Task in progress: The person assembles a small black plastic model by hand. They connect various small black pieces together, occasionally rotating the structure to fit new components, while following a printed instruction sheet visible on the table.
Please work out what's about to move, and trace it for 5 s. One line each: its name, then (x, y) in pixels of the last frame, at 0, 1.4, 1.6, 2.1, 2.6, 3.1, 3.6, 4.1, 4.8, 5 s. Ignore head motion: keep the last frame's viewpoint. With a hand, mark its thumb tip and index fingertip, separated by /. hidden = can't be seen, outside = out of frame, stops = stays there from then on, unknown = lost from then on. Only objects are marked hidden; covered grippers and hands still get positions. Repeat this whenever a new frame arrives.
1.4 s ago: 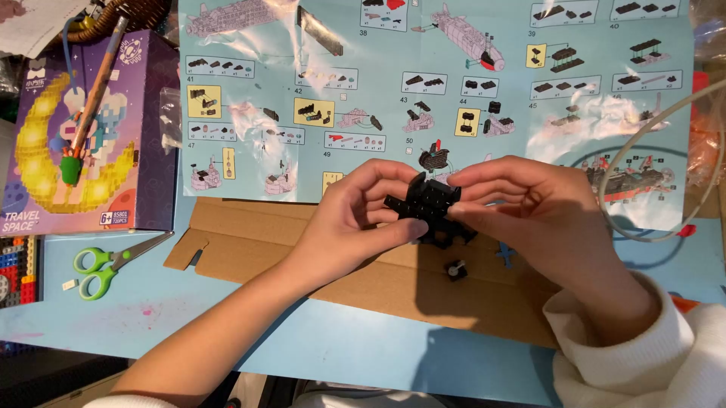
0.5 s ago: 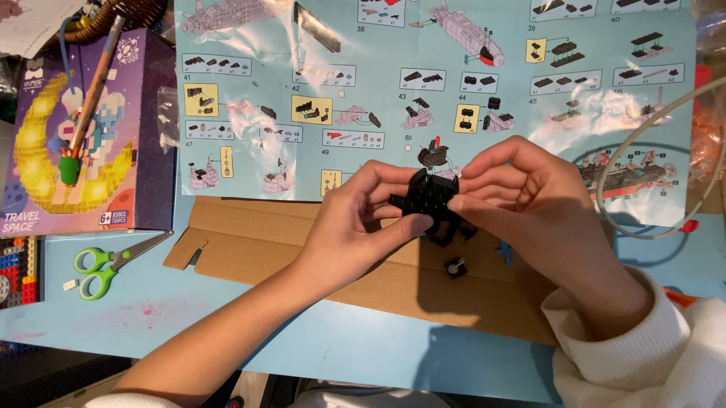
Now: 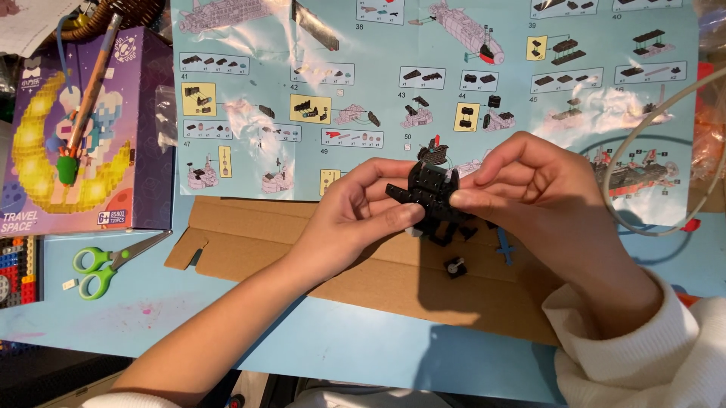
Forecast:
black brick model: (429, 192) (434, 204) (436, 207) (436, 216) (434, 208) (439, 212) (423, 211) (418, 212) (415, 206) (419, 214)
left hand: (414, 214)/(417, 176) (414, 222)/(425, 192) (415, 227)/(428, 198) (417, 231)/(432, 206) (410, 211)/(435, 189) (416, 224)/(438, 195) (422, 229)/(433, 185) (421, 234)/(419, 176) (416, 229)/(408, 177) (415, 231)/(411, 186)
right hand: (457, 201)/(482, 186) (463, 206)/(446, 179) (463, 215)/(461, 191) (464, 224)/(454, 189) (456, 210)/(451, 171) (462, 220)/(460, 158) (461, 211)/(439, 180) (448, 207)/(428, 195) (458, 208)/(441, 193) (457, 215)/(450, 207)

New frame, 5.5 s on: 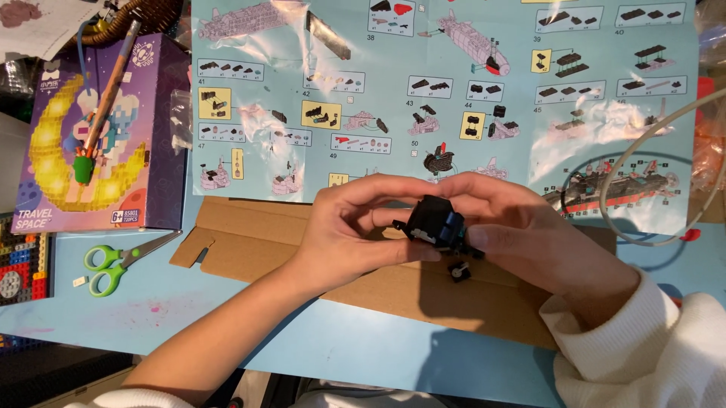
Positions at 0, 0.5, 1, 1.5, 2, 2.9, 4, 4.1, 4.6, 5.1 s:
black brick model: (437, 223) (451, 212) (453, 199) (447, 192) (449, 191) (445, 194) (447, 191) (442, 181) (429, 178) (432, 184)
small flat black plate: (497, 230) (497, 230) (497, 230) (497, 230) (497, 230) (497, 230) (497, 230) (497, 230) (503, 231) (504, 207)
left hand: (429, 254)/(430, 194) (447, 239)/(441, 176) (451, 222)/(444, 164) (435, 204)/(429, 148) (428, 198)/(433, 148) (420, 212)/(417, 178) (411, 190)/(423, 170) (400, 181)/(411, 163) (393, 173)/(401, 163) (398, 176)/(403, 170)
right hand: (469, 230)/(430, 199) (447, 221)/(446, 237) (455, 199)/(424, 206) (467, 185)/(413, 202) (477, 173)/(426, 195) (462, 195)/(474, 216) (465, 187)/(461, 210) (473, 192)/(460, 182) (516, 233)/(500, 214) (516, 216)/(507, 201)

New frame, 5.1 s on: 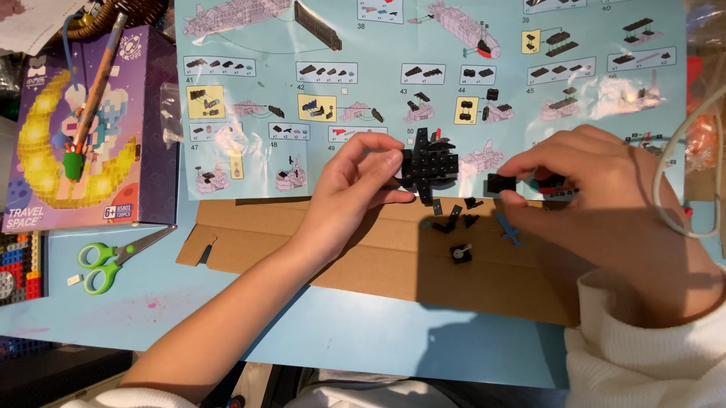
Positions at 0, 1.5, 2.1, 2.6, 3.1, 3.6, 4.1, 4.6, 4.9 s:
black brick model: (429, 165) (440, 178) (440, 181) (445, 180) (442, 175) (442, 183) (442, 178) (445, 173) (447, 173)
small flat black plate: (501, 182) (453, 179) (451, 183) hidden hidden hidden hidden hidden hidden
left hand: (394, 158)/(399, 153) (411, 174)/(419, 164) (410, 175)/(413, 165) (419, 189)/(416, 162) (423, 205)/(412, 171) (422, 210)/(409, 171) (428, 202)/(411, 156) (431, 193)/(417, 156) (435, 194)/(418, 154)
right hand: (513, 195)/(503, 180) (444, 184)/(442, 165) (444, 191)/(440, 168) (436, 193)/(444, 152) (447, 197)/(446, 148) (448, 205)/(460, 151) (444, 201)/(452, 161) (448, 192)/(450, 158) (452, 193)/(453, 158)

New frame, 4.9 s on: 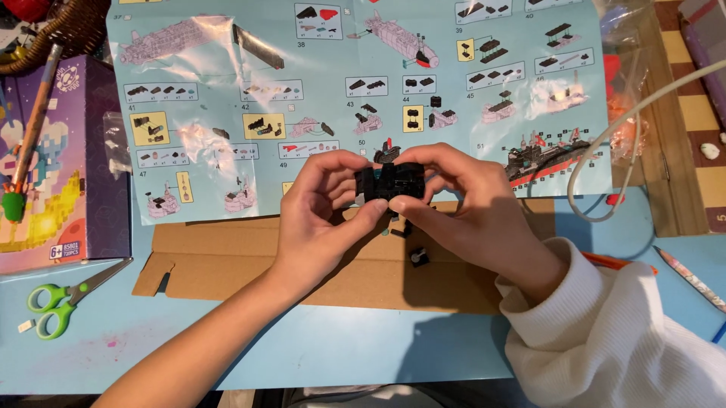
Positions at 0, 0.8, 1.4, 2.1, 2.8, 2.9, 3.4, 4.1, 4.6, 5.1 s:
black brick model: (390, 182) (368, 172) (380, 181) (377, 179) (380, 176) (380, 176) (380, 168) (389, 176) (392, 178) (381, 161)
small black piece with grey antenna: (417, 257) (417, 257) (431, 191) (414, 180) (411, 178) (411, 178) (400, 253) stops
left hand: (381, 204)/(362, 166) (351, 179)/(342, 151) (362, 183)/(349, 153) (360, 175)/(355, 161) (345, 180)/(358, 161) (345, 178)/(359, 160) (348, 176)/(357, 152) (353, 189)/(367, 167) (361, 202)/(362, 183) (359, 185)/(360, 170)
right hand: (395, 202)/(395, 168) (428, 271)/(415, 255) (434, 206)/(436, 186) (421, 193)/(418, 170) (419, 192)/(415, 169) (419, 191)/(415, 169) (411, 267)/(395, 250) (411, 183)/(409, 159) (416, 178)/(406, 158) (394, 188)/(393, 160)

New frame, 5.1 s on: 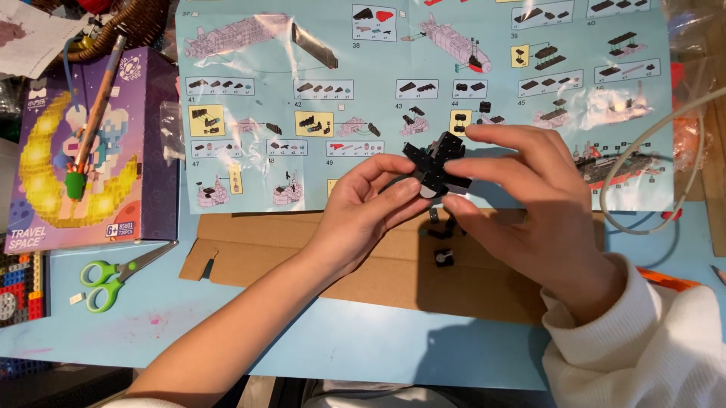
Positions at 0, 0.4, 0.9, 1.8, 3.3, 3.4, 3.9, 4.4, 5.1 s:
black brick model: (437, 164) (436, 164) (435, 168) (367, 155) (372, 179) (375, 178) (399, 167) (406, 168) (416, 167)
small black piece with grey antenna: (444, 257) (444, 257) (444, 257) (444, 257) (444, 257) (444, 257) (444, 257) (439, 242) (451, 161)
left hand: (410, 187)/(411, 172) (416, 193)/(406, 177) (416, 200)/(403, 188) (346, 168)/(349, 133) (348, 191)/(367, 143) (351, 188)/(366, 141) (380, 175)/(372, 145) (390, 182)/(375, 157) (400, 175)/(390, 149)
right hand: (451, 192)/(453, 165) (438, 198)/(436, 191) (436, 201)/(433, 195) (443, 210)/(423, 190) (457, 179)/(443, 158) (464, 173)/(440, 145) (457, 236)/(436, 220) (444, 246)/(435, 238) (453, 172)/(448, 146)

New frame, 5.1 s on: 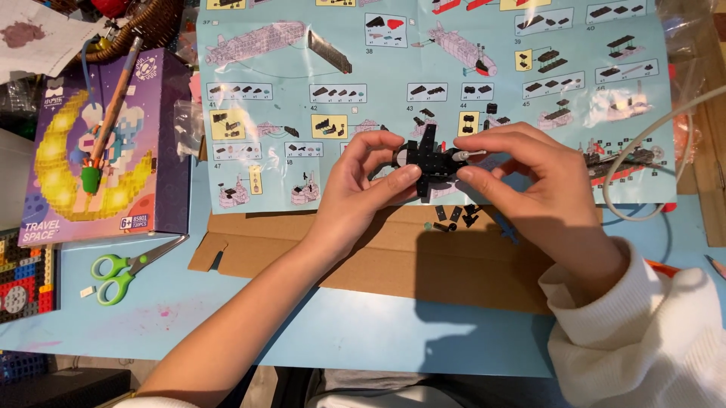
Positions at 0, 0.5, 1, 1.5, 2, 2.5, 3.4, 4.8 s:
black brick model: (425, 163) (430, 163) (431, 166) (423, 173) (415, 184) (417, 180) (421, 179) (414, 173)
small black piece with grey antenna: (459, 158) (464, 159) (456, 166) (446, 188) (442, 207) (442, 203) (443, 201) (435, 185)
left hand: (410, 171)/(400, 147) (415, 180)/(408, 146) (415, 179)/(410, 145) (428, 190)/(409, 159) (424, 207)/(397, 176) (427, 201)/(399, 169) (425, 197)/(405, 167) (428, 190)/(412, 159)
right hand: (462, 168)/(457, 143) (459, 172)/(461, 142) (461, 177)/(450, 152) (457, 195)/(456, 161) (458, 209)/(452, 173) (456, 199)/(450, 170) (455, 189)/(450, 177) (461, 171)/(447, 176)

